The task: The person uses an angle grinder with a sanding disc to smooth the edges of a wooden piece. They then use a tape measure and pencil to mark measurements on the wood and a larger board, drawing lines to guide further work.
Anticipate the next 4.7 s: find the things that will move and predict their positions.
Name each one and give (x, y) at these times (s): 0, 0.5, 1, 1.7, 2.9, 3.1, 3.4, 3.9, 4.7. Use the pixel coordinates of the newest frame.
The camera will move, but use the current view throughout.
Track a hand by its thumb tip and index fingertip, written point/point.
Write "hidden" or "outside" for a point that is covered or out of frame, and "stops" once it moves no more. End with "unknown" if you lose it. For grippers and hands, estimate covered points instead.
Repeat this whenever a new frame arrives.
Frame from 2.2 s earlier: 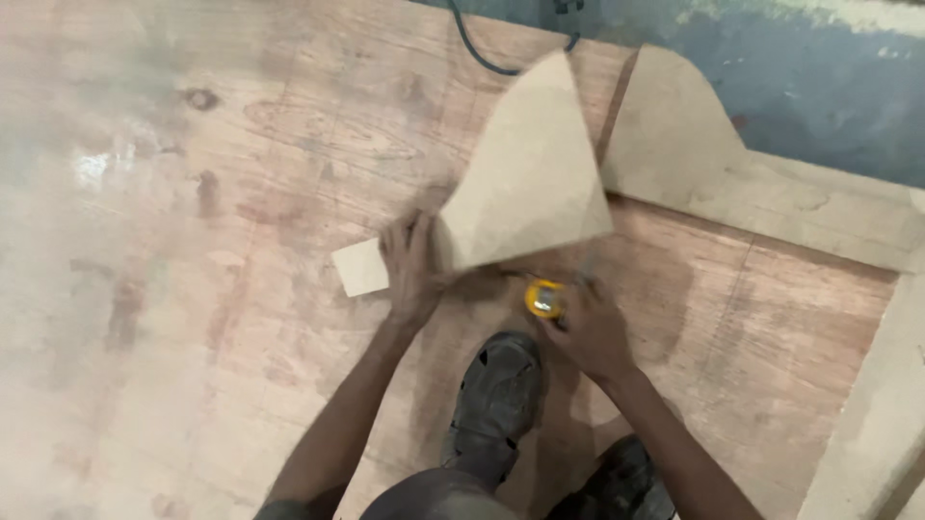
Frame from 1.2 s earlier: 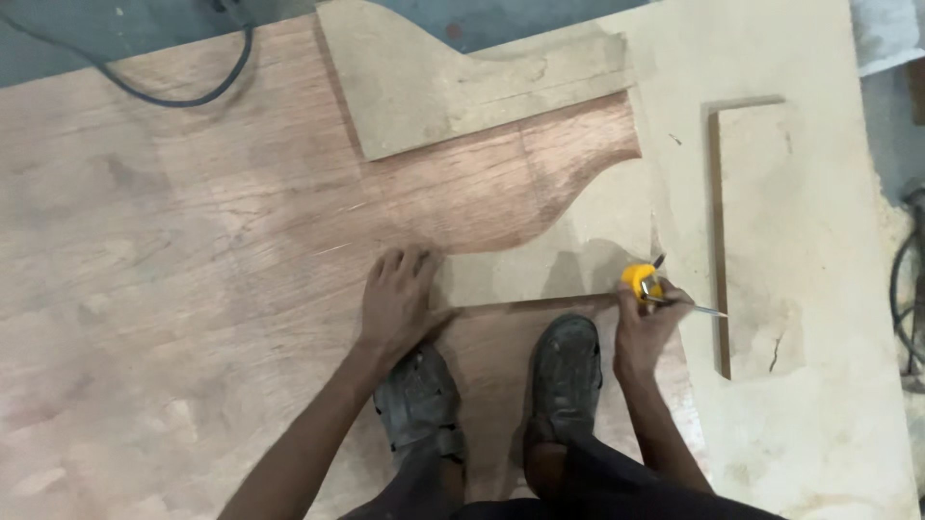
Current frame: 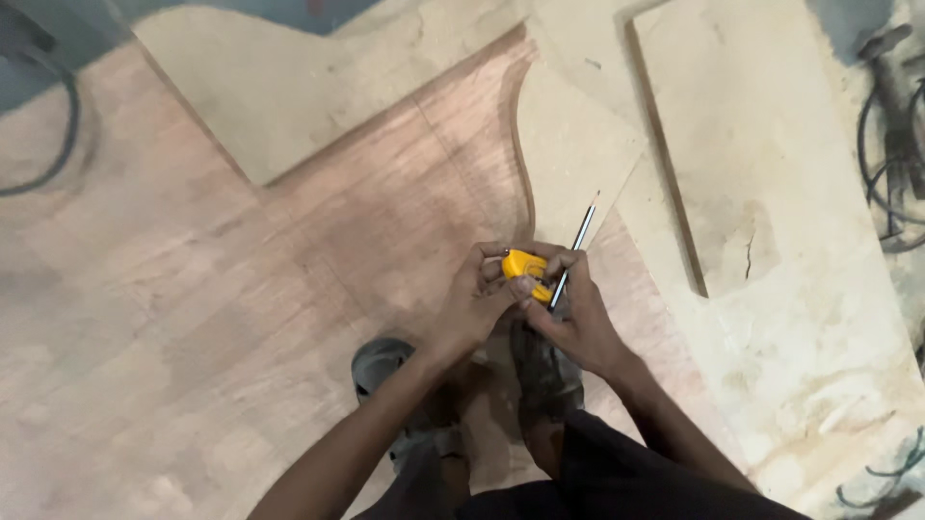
small curved wooden piece: (567, 166) (567, 166) (575, 164) (588, 132) (585, 139) stops
yellow tape measure: (526, 272) (609, 291) (610, 288) (633, 232) (603, 227) (598, 226) (599, 227) stops
striped pencil: (574, 253) (621, 267) (638, 263) (661, 204) (641, 217) (626, 223) (635, 226) stops
left hand: (525, 275)/(519, 251) (526, 253)/(516, 262) (494, 368)/(489, 302) (541, 210)/(538, 197) (548, 189)/(533, 193) stops
right hand: (524, 296)/(551, 271) (583, 286)/(592, 278) (593, 279)/(597, 276) (609, 227)/(619, 223) (614, 195)/(623, 200) (606, 211)/(592, 195) (589, 204)/(590, 200) (585, 207)/(586, 204) (585, 210)/(584, 206)

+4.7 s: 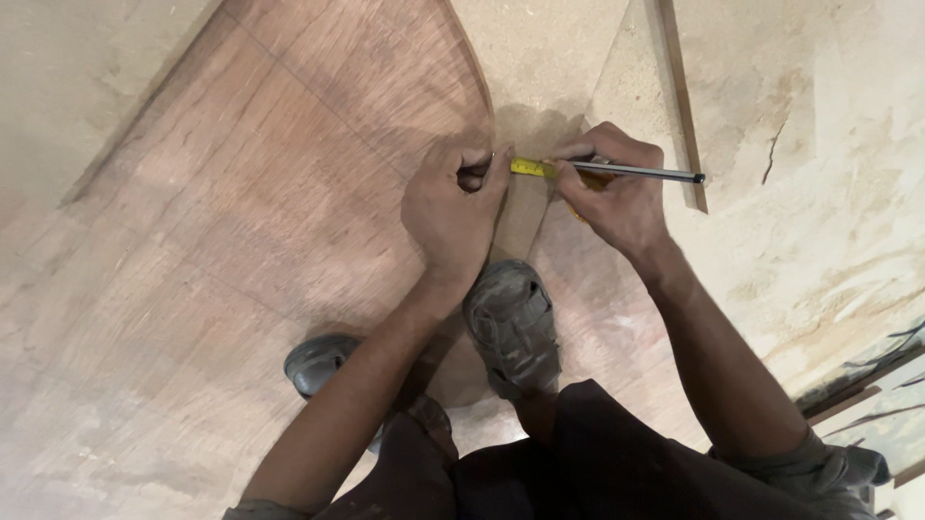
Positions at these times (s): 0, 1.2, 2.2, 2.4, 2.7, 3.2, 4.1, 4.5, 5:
small curved wooden piece: (546, 69) (596, 85) (612, 123) stops
yellow tape measure: (590, 191) (615, 242) (611, 238) (592, 236) (569, 239) (576, 235) (575, 232) (567, 242) (673, 254)
striped pencil: (629, 170) (631, 276) (628, 253) (610, 251) (607, 252) (619, 237) (610, 229) (617, 256) (664, 275)
left hand: (509, 152)/(487, 166) (501, 220)/(519, 161) (502, 226)/(489, 212) (501, 226)/(488, 215) (505, 223)/(490, 218) (505, 219)/(489, 222) (499, 218)/(484, 222) (498, 225)/(483, 228) (545, 209)/(502, 134)
right hand: (560, 165)/(558, 158) (587, 224)/(594, 219) (581, 227)/(605, 220) (561, 227)/(582, 218) (578, 208)/(570, 202) (565, 227)/(560, 212) (554, 226)/(549, 217) (572, 215)/(564, 211) (657, 239)/(676, 236)

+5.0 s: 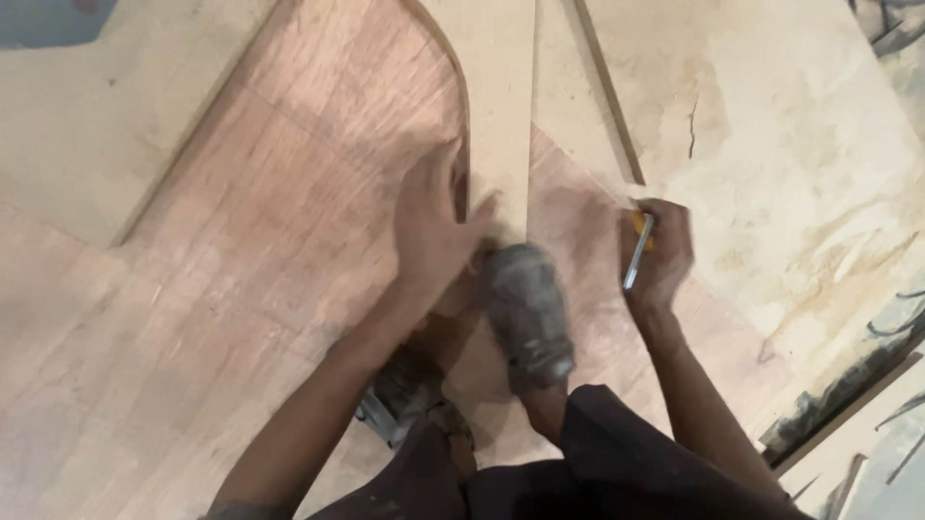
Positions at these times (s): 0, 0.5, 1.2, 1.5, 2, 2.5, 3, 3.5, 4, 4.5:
small curved wooden piece: (494, 51) (476, 71) (386, 144) (347, 168) (447, 171) stops
yellow tape measure: (643, 228) (654, 272) stops
striped pencil: (639, 250) (700, 152) (687, 155) (595, 279) (525, 351) (538, 329) (536, 337) stops
rectangular wooden board: (665, 51) (649, 29) (619, 42) (457, 151) (388, 208) (398, 200) (398, 193) stops
left hand: (501, 200)/(451, 142) (517, 252)/(456, 182) (519, 303)/(467, 265) (495, 289)/(395, 230) (365, 263)/(335, 226) (388, 251)/(337, 224) stops
right hand: (624, 217)/(641, 210) (617, 197)/(717, 127) (645, 163)/(684, 138) (523, 307)/(589, 227) (503, 375)/(504, 303) (503, 341)/(530, 326) (500, 346)/(507, 319) (502, 343)/(529, 335) stops

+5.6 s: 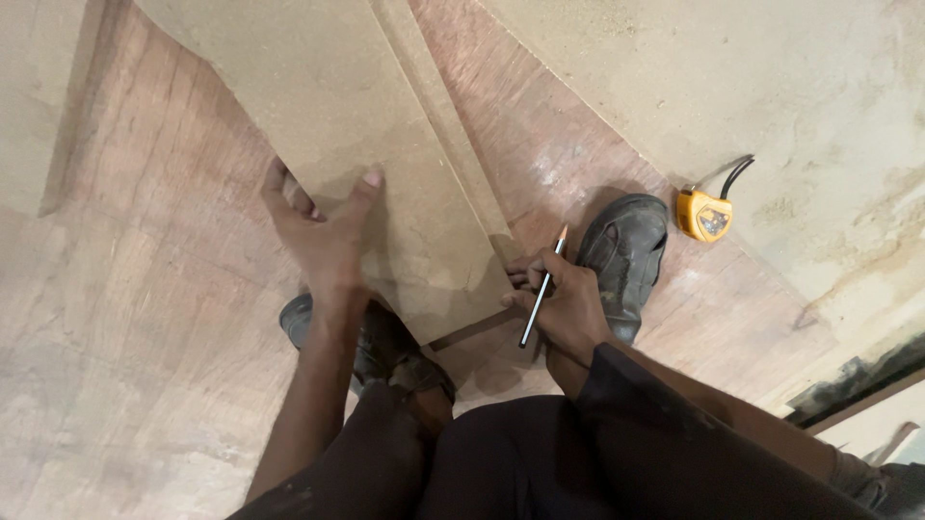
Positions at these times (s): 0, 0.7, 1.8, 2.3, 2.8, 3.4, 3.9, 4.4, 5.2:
small curved wooden piece: (431, 94) (431, 94) (431, 94) (431, 94) (431, 94) (431, 94) outside (331, 35) outside
striped pencil: (543, 287) (538, 284) (527, 235) (412, 56) (544, 329) (527, 260) outside outside hidden
rectangular wooden board: (354, 130) (344, 143) (341, 150) (326, 151) (321, 153) (385, 143) outside outside outside
left hand: (375, 177)/(276, 159) (467, 265)/(381, 129) (460, 257)/(382, 124) (457, 265)/(378, 132) (471, 266)/(377, 132) (345, 159)/(328, 132) (504, 184)/(502, 157) (425, 181)/(363, 133) (448, 134)/(360, 74)
right hand: (508, 298)/(536, 287) (510, 295)/(525, 277) (494, 243)/(504, 235) (379, 48)/(372, 26) (523, 313)/(509, 293) (509, 250)/(526, 217) outside outside outside

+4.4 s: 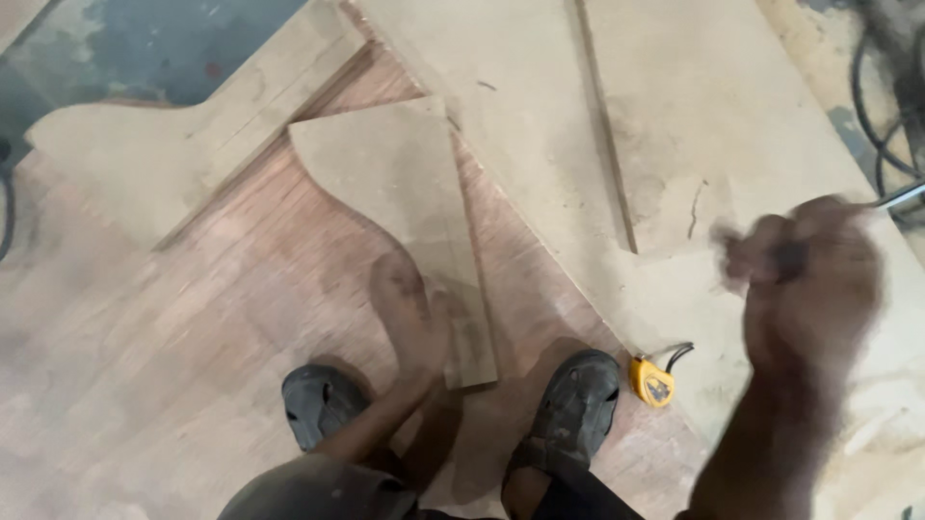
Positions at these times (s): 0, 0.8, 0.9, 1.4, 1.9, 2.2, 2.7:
small curved wooden piece: (405, 195) (395, 142) (398, 136) (361, 128) (365, 138) (357, 133) (399, 179)
rectangular wooden board: (658, 94) (658, 94) (658, 94) (657, 5) (733, 209) (762, 375) (752, 409)
left hand: (438, 296)/(404, 255) (463, 264)/(419, 216) (463, 258)/(421, 212) (439, 258)/(392, 205) (403, 259)/(340, 195) (401, 249)/(355, 178) (413, 298)/(414, 247)
right hand: (853, 230)/(795, 242) outside (918, 232)/outside (601, 178)/(716, 106) (663, 317)/(763, 289) (655, 429)/(741, 430) (571, 421)/(611, 382)

